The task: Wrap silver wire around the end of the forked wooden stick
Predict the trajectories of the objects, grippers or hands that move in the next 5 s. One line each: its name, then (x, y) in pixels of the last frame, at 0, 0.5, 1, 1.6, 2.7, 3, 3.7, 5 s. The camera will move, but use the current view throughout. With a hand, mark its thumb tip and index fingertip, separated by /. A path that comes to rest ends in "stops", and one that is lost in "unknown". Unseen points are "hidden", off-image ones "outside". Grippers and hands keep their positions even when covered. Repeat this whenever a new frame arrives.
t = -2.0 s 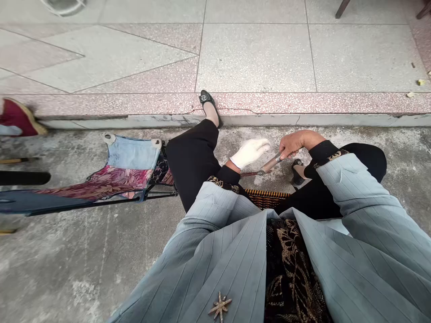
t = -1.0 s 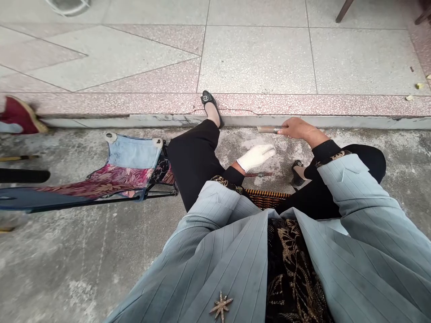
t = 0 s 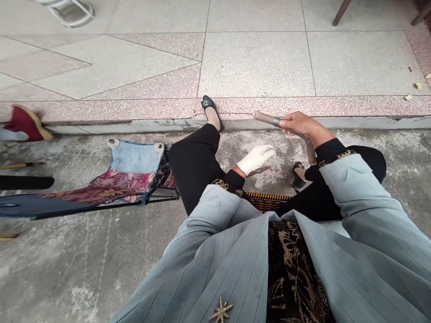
forked wooden stick: (281, 123) (278, 159) (279, 130) (279, 140) (279, 132) (279, 164) (281, 129) (277, 135)
silver wire: (276, 121) (280, 156) (273, 129) (277, 140) (275, 131) (282, 162) (276, 128) (272, 134)
right hand: (274, 124)/(282, 130) (283, 159)/(288, 158) (273, 132)/(280, 137) (278, 144)/(284, 144) (276, 135)/(281, 139) (284, 166)/(290, 164) (275, 132)/(280, 135) (273, 138)/(277, 140)

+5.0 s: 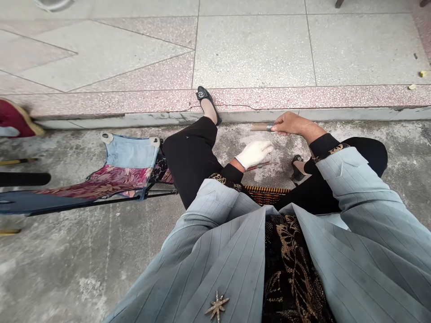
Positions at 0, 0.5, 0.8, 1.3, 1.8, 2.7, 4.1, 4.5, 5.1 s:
forked wooden stick: (275, 127) (277, 157) (279, 130) (277, 125) (273, 161) (287, 110) (275, 144) (274, 121) (277, 139)
silver wire: (269, 127) (279, 155) (273, 131) (272, 125) (276, 158) (280, 104) (270, 146) (271, 144) (272, 141)
left hand: (271, 147)/(268, 152) (271, 152)/(269, 154) (269, 138)/(269, 147) (271, 143)/(270, 150) (274, 150)/(272, 155) (269, 139)/(271, 143) (261, 139)/(264, 141) unknown
right hand: (271, 131)/(275, 133) (280, 159)/(287, 154) (275, 135)/(276, 138) (273, 128)/(277, 131) (279, 162)/(285, 158) (275, 95)/(277, 109) (267, 145)/(281, 149) (268, 123)/(269, 125) (275, 149)/(279, 149)

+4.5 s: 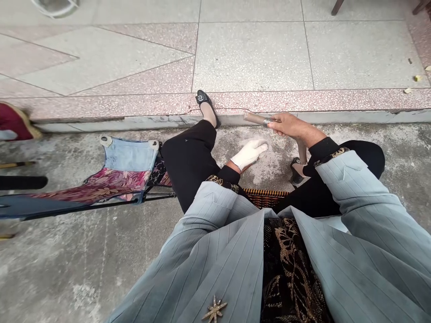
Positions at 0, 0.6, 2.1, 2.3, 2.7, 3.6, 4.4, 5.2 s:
forked wooden stick: (273, 125) (275, 142) (275, 130) (277, 122) (277, 140) (276, 126) (278, 131) (276, 151)
silver wire: (270, 147) (271, 144) (269, 130) (272, 121) (274, 141) (270, 125) (273, 131) (275, 152)
right hand: (267, 127)/(268, 128) (273, 152)/(278, 152) (269, 135)/(270, 136) (272, 126)/(275, 129) (277, 145)/(281, 143) (270, 130)/(274, 134) (274, 137)/(272, 137) (277, 154)/(280, 153)

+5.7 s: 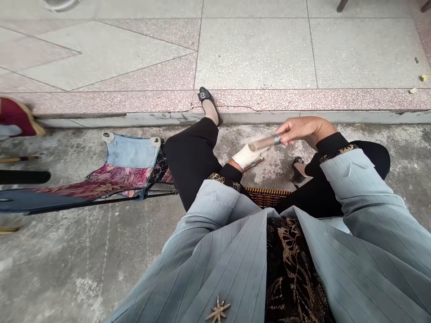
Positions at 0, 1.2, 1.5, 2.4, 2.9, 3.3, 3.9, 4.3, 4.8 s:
forked wooden stick: (281, 138) (284, 127) (282, 124) (281, 126) (280, 141) (283, 137) (278, 144) (284, 130) (279, 134)
silver wire: (277, 139) (278, 126) (276, 123) (275, 125) (278, 142) (279, 137) (276, 145) (279, 129) (275, 135)
left hand: (273, 143)/(270, 149) (267, 140)/(267, 147) (271, 148)/(271, 154) (272, 145)/(271, 152) (271, 149)/(272, 154) (267, 141)/(268, 146) (273, 153)/(272, 157) (271, 136)/(272, 144) (274, 149)/(273, 154)
right hand: (281, 144)/(276, 146) (276, 132)/(275, 134) (275, 127)/(276, 130) (274, 129)/(276, 133) (280, 146)/(285, 146) (279, 143)/(276, 144) (277, 148)/(281, 148) (279, 134)/(276, 137) (277, 139)/(280, 138)

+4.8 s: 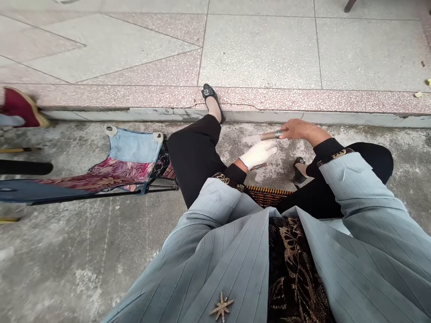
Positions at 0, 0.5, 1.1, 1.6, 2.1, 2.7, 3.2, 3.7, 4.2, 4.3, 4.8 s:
forked wooden stick: (281, 134) (289, 131) (283, 129) (282, 143) (282, 125) (283, 137) (281, 132) (280, 153) (284, 132) (282, 130) (283, 125)
silver wire: (277, 135) (283, 131) (279, 129) (278, 145) (278, 124) (279, 138) (277, 132) (282, 151) (278, 132) (275, 130) (279, 124)
left hand: (276, 148)/(275, 153) (274, 138)/(273, 146) (275, 150)/(274, 154) (273, 143)/(273, 147) (276, 149)/(274, 154) (271, 141)/(271, 147) (274, 149)/(273, 154) (270, 144)/(271, 146) (278, 144)/(276, 150) (279, 144)/(276, 151) (270, 138)/(267, 142)
right hand: (280, 138)/(282, 138) (283, 137)/(283, 139) (280, 133)/(282, 134) (281, 150)/(280, 151) (277, 129)/(280, 131) (280, 144)/(279, 145) (281, 134)/(285, 135) (285, 156)/(289, 155) (280, 137)/(282, 139) (276, 134)/(281, 137) (281, 131)/(286, 130)

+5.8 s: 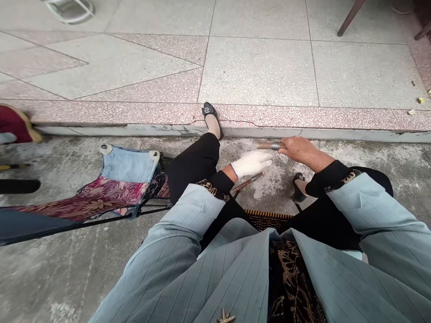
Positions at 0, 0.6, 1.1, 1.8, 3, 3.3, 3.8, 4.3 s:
forked wooden stick: (281, 146) (292, 148) (282, 154) (290, 136) (282, 146) (277, 174) (291, 135) (282, 155)
silver wire: (275, 146) (286, 148) (278, 154) (282, 132) (277, 146) (279, 173) (284, 130) (279, 156)
right hand: (278, 150)/(282, 147) (287, 156)/(284, 156) (283, 159)/(286, 158) (285, 138)/(291, 142) (281, 150)/(284, 149) (284, 175)/(287, 175) (283, 137)/(290, 141) (284, 160)/(288, 159)

